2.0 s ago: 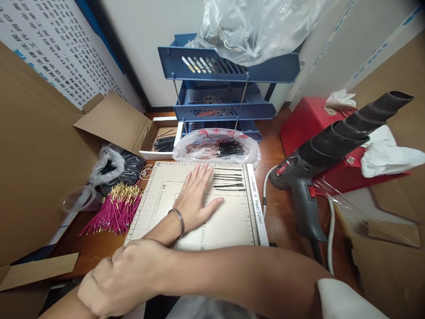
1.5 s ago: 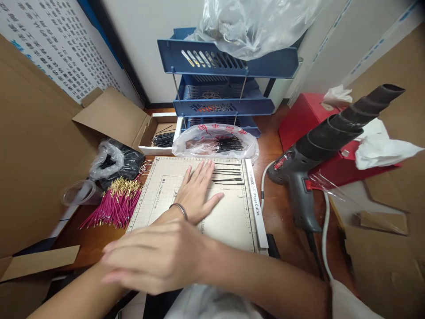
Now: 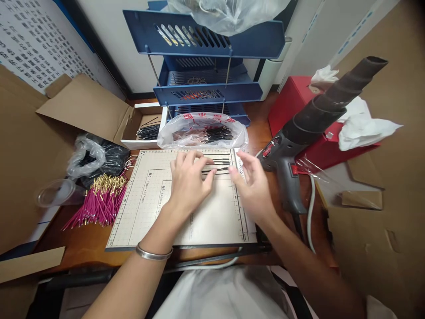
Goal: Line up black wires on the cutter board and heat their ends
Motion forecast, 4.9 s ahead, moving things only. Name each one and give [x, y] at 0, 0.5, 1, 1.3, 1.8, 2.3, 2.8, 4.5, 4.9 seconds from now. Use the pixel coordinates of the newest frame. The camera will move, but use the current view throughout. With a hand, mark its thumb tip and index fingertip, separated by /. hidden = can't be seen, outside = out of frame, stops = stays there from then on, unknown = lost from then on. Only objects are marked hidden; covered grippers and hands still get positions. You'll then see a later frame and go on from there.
left hand: [213, 169]/[213, 165] [217, 172]/[218, 174] [215, 169]/[216, 172] [217, 169]/[219, 169] [217, 168]/[219, 170] [219, 169]/[220, 171] [220, 169]/[221, 170] [222, 162]/[221, 160] [222, 164]/[221, 167]
right hand: [230, 167]/[235, 154] [232, 163]/[238, 148] [230, 164]/[238, 149] [229, 164]/[238, 149] [231, 164]/[237, 149] [231, 168]/[237, 149] [231, 168]/[237, 149] [229, 156]/[234, 138] [229, 162]/[235, 141]

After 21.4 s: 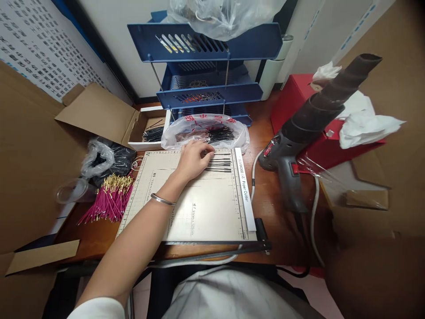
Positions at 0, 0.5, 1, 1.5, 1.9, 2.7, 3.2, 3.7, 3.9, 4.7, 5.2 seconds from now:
left hand: [212, 152]/[214, 153] [213, 153]/[215, 153] [212, 153]/[215, 151] [215, 152]/[217, 153] [218, 151]/[218, 154] [218, 151]/[218, 153] [222, 152]/[220, 154] stops

